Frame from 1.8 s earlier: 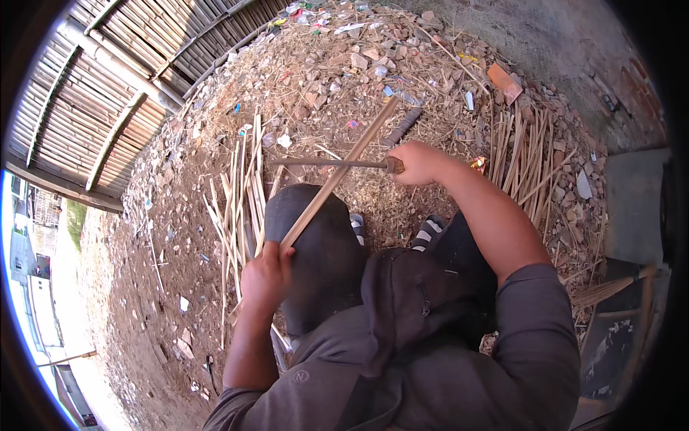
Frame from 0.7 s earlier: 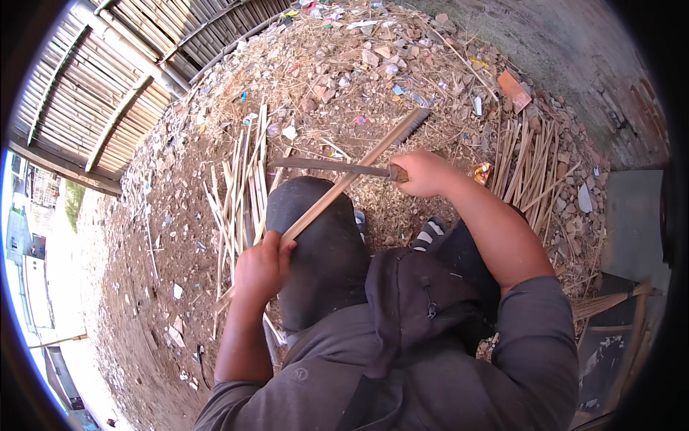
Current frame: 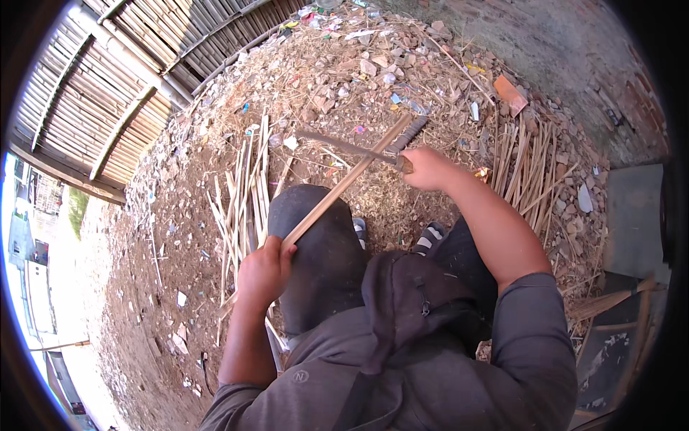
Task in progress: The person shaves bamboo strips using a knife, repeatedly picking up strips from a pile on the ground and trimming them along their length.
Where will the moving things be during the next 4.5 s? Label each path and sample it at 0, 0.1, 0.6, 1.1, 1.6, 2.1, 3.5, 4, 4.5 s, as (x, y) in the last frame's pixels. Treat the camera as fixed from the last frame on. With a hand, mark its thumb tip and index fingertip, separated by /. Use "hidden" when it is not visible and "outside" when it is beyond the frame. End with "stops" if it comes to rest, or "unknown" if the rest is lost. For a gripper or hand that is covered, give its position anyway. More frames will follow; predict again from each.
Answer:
long knife with wooden handle: (356, 150) (329, 185) (415, 98) (490, 115) (486, 178) (479, 218) (562, 236) (559, 190) (510, 159)
wide flat bamboo strip: (325, 203) (322, 206) (271, 189) hidden hidden hidden hidden hidden hidden
long thin bamboo strip: hidden hidden hidden hidden hidden hidden (560, 209) (486, 128) (379, 170)
left hand: (291, 248)/(277, 252) (290, 248)/(276, 253) (247, 246)/(243, 253) (228, 250)/(226, 254) (245, 276)/(245, 280) (260, 284)/(259, 289) (218, 209)/(219, 212) (355, 128)/(353, 105) (337, 174)/(318, 169)
right hand: (406, 178)/(405, 169) (398, 189)/(396, 179) (438, 143)/(442, 135) (494, 146)/(500, 141) (496, 268)/(502, 267) (476, 251)/(478, 251) (545, 265)/(552, 265) (551, 253)/(559, 240) (548, 213)/(553, 196)

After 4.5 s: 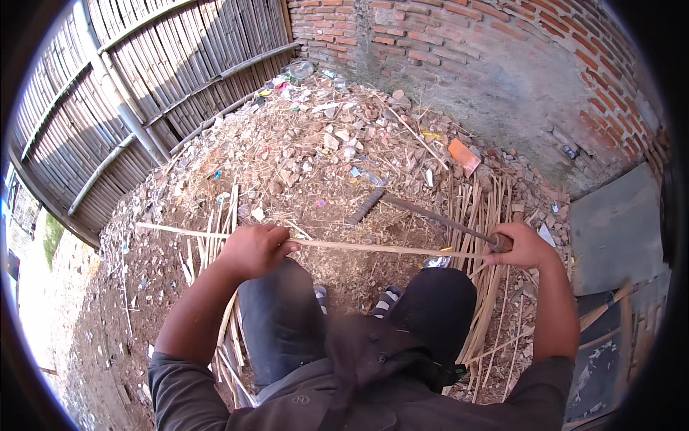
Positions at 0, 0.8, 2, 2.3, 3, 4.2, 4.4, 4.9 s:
long knife with wooden handle: (448, 223) (296, 240) (289, 253) (292, 235) (284, 250) (277, 272) (283, 259) (301, 232)
long thin bamboo strip: (328, 245) (285, 269) (274, 272) (267, 271) (279, 288) stops
left hand: (294, 248)/(278, 244) (247, 326)/(242, 338) (240, 325)/(235, 331) (240, 325)/(236, 328) (256, 325)/(249, 330) stops
right hand: (488, 263)/(493, 248) (349, 248)/(349, 237) (345, 252)/(345, 242) (340, 249)/(345, 238) (330, 270)/(335, 262) (331, 276)/(334, 268) (336, 265)/(339, 261) (346, 250)/(347, 243)

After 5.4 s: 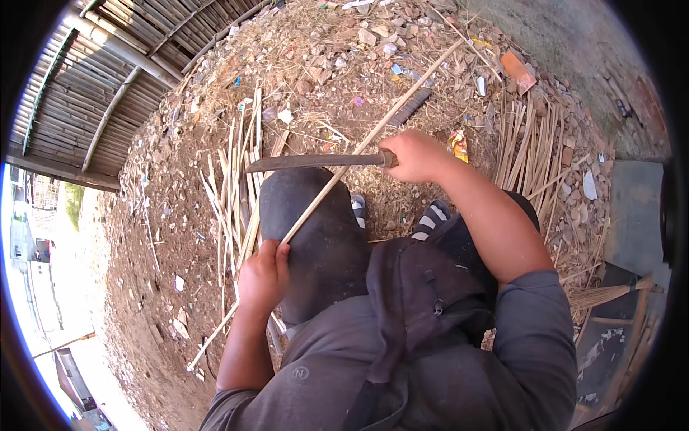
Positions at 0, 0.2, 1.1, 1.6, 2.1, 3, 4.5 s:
long knife with wooden handle: (321, 161) (353, 115) (324, 150) (327, 159) (360, 110) (336, 145) (342, 131)
long thin bamboo strip: (317, 201) (315, 202) (314, 189) (319, 191) (319, 191) (316, 185) (330, 176)
left hand: (285, 243)/(277, 250) (284, 243)/(278, 250) (280, 244)/(275, 251) (279, 246)/(272, 254) (269, 260)/(265, 269) (272, 262)/(267, 268) (269, 254)/(262, 265)
right hand: (389, 167)/(393, 156) (400, 155)/(405, 146) (391, 162)/(398, 152) (396, 167)/(401, 155) (412, 149)/(417, 141) (407, 163)/(412, 151) (413, 154)/(414, 139)

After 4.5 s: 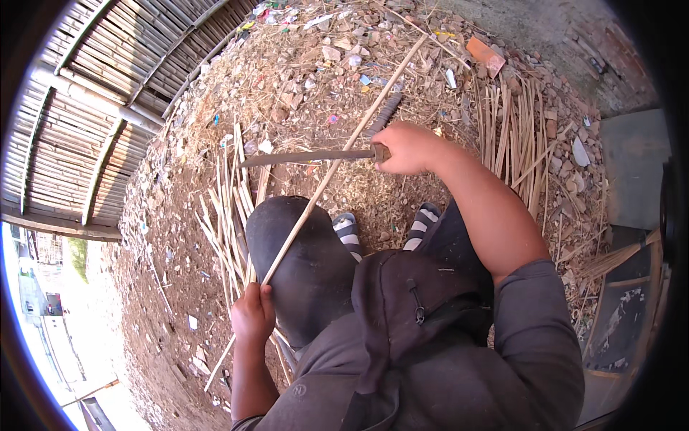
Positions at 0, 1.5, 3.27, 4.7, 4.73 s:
long knife with wooden handle: (314, 156) (375, 76) (329, 137) (350, 93) (348, 96)
long thin bamboo strip: (312, 201) (244, 178) (294, 206) (310, 129) (308, 129)
left hand: (266, 284)/(262, 295) (196, 212)/(189, 215) (248, 267)/(242, 278) (191, 181)/(179, 192) (190, 184)/(178, 194)
right hand: (386, 166)/(386, 150) (417, 119)/(425, 110) (384, 156)/(386, 141) (409, 117)/(413, 106) (409, 118)/(414, 107)

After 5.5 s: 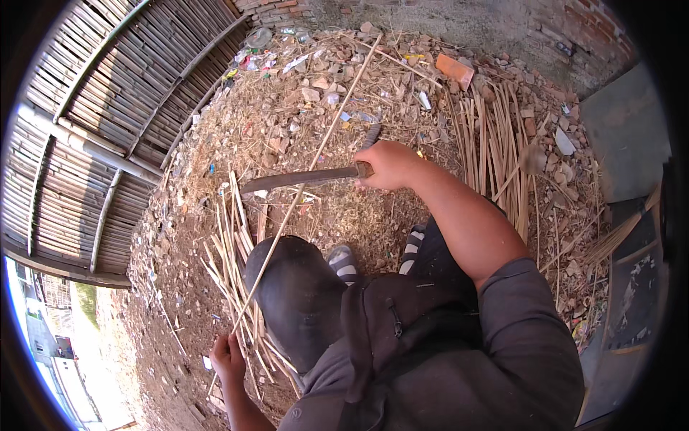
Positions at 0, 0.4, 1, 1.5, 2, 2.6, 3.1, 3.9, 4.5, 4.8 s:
long knife with wooden handle: (307, 177) (347, 91) (358, 86) (355, 91) (362, 76) (637, 219) (585, 374) hidden hidden (561, 248)
long thin bamboo strip: (289, 213) (275, 231) (283, 251) (276, 248) (253, 236) (467, 137) (604, 265) (604, 243) stops
narrow bamboo strip: hidden hidden hidden hidden hidden (557, 254) (557, 254) (557, 254) (557, 254) (571, 228)
left hand: (231, 335)/(233, 346) (209, 356)/(210, 366) (203, 368)/(201, 380) (208, 366)/(208, 370) (168, 352)/(161, 351) (181, 180)/(164, 161) (242, 195)/(247, 193) (197, 249)/(203, 248) (222, 311)/(228, 315) (220, 300)/(227, 303)
right hand: (360, 188)/(367, 171) (389, 124)/(397, 109) (400, 126)/(402, 109) (399, 130)/(404, 116) (398, 126)/(404, 114) (611, 234)/(613, 238) (574, 361)/(570, 366) (500, 269)/(508, 271) (514, 276)/(521, 280) (544, 279)/(548, 277)

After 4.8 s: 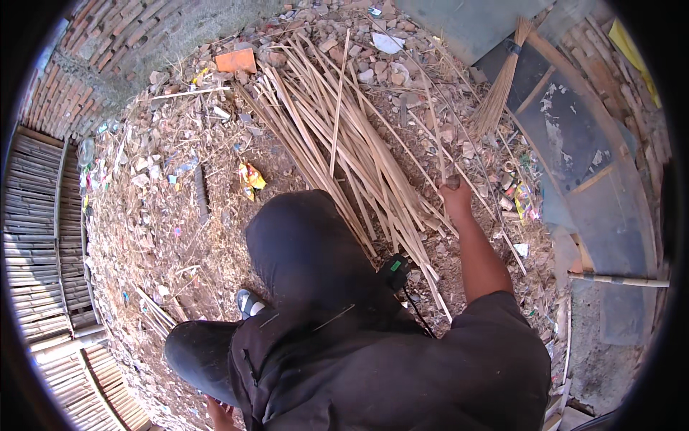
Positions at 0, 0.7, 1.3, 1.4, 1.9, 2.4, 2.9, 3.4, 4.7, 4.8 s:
long knife with wooden handle: (439, 145) (326, 55) (110, 201) (110, 216) (166, 310) (163, 292) (183, 320) (173, 307) (175, 319) (169, 322)
narrow bamboo strip: (435, 121) (229, 85) (44, 274) (51, 301) (136, 327) (153, 322) (152, 321) (155, 331) (151, 332) (148, 333)
left hand: (205, 394)/(213, 391) (135, 327)/(136, 313) (129, 323)/(136, 319) (144, 352)/(155, 349) (232, 399)/(248, 404) (237, 401)/(252, 408) (234, 402)/(249, 408) (236, 402)/(242, 408) stops
right hand: (441, 186)/(446, 180) (301, 165)/(315, 159) (162, 265)/(170, 252) (159, 260)/(168, 242) (191, 286)/(185, 273) (198, 280)/(194, 264) (202, 287)/(197, 271) (204, 286)/(199, 271) (207, 294)/(198, 283) (200, 298)/(191, 284)

